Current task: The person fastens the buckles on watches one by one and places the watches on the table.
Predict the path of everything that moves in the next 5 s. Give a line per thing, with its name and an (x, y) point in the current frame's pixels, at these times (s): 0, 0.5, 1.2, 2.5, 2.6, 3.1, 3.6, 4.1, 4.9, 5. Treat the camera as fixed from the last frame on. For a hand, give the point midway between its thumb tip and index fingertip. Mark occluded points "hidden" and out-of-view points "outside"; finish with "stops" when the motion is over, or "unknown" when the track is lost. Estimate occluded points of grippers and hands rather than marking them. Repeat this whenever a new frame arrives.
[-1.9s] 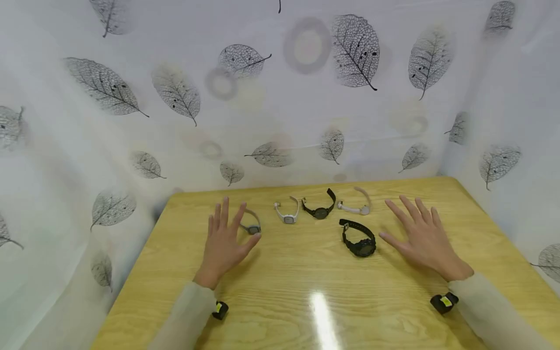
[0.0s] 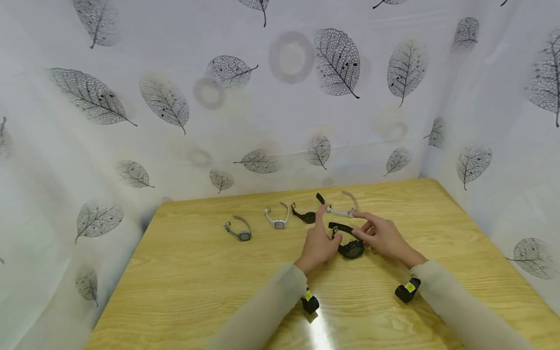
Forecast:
large black sports watch: (350, 244) (349, 244) (347, 237) (345, 235) (344, 235) (343, 237) (341, 237) (339, 238) stops
left hand: (334, 217) (332, 229) (334, 223) (333, 215) (333, 215) (330, 214) (333, 216) (328, 215) (330, 219) (330, 219)
right hand: (351, 224) (354, 230) (353, 224) (353, 213) (353, 213) (353, 218) (349, 221) (350, 222) (345, 224) (345, 225)

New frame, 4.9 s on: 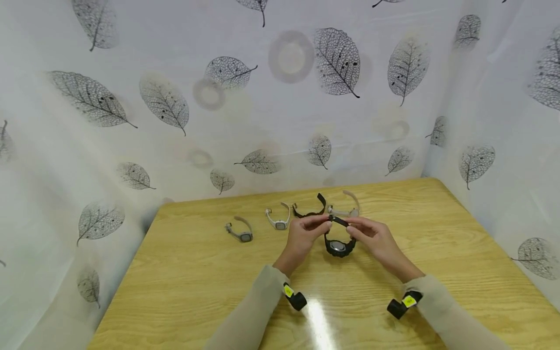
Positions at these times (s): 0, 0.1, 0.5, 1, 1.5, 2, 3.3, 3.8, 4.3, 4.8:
large black sports watch: (339, 241) (338, 241) (338, 243) (337, 244) (335, 244) (331, 244) (331, 243) stops
right hand: (346, 225) (346, 225) (346, 227) (344, 230) (339, 229) (337, 228) (335, 229) (335, 229) (335, 222) (323, 220)

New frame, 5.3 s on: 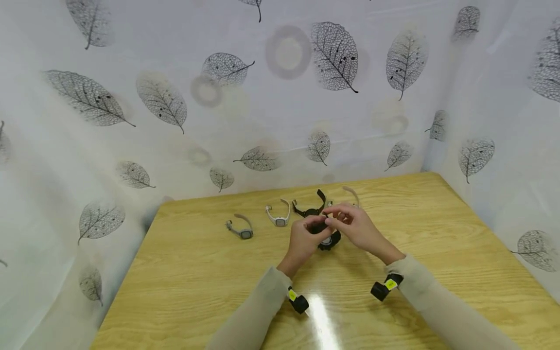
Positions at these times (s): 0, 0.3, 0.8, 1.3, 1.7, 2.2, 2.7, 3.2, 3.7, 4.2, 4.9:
right hand: (325, 217) (330, 215) (339, 217) (345, 219) (346, 218) (346, 216) (345, 214) stops

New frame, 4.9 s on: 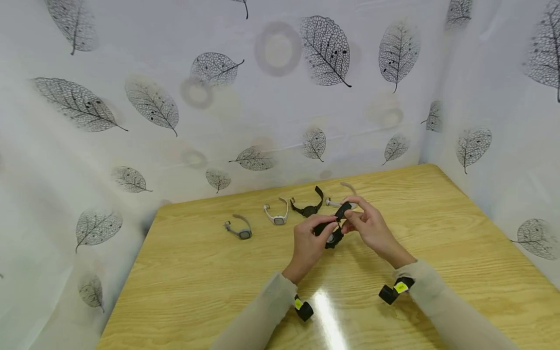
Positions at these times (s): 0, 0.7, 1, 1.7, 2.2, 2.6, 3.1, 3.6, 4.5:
left hand: (338, 222) (336, 219) (331, 219) (328, 219) (321, 217) (321, 224) stops
right hand: (343, 208) (341, 208) (337, 210) (335, 215) (337, 210) (337, 210) (336, 211) (332, 219) (330, 224)

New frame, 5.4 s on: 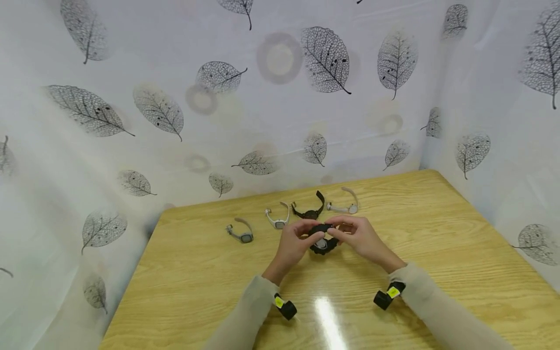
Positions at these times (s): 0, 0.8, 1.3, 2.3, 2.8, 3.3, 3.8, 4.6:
large black sports watch: (324, 239) (323, 241) (322, 241) (323, 235) (319, 228) (324, 230) (327, 234) (326, 235)
left hand: (322, 228) (320, 229) (319, 230) (313, 229) (308, 222) (317, 226) (320, 230) (319, 231)
right hand: (328, 227) (327, 228) (328, 226) (328, 215) (329, 221) (334, 224) stops

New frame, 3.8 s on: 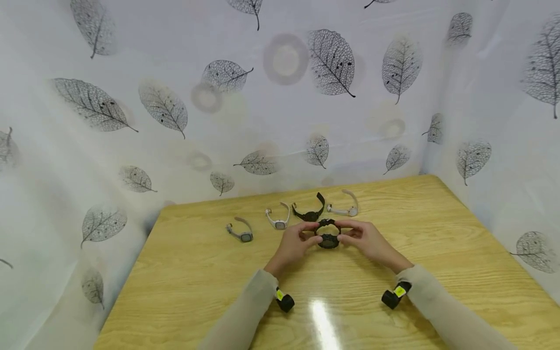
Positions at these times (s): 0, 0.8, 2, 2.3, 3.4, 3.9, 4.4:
left hand: (321, 231) (320, 232) (340, 193) (341, 189) (334, 194) stops
right hand: (336, 231) (334, 230) (355, 196) (355, 189) (355, 196) stops

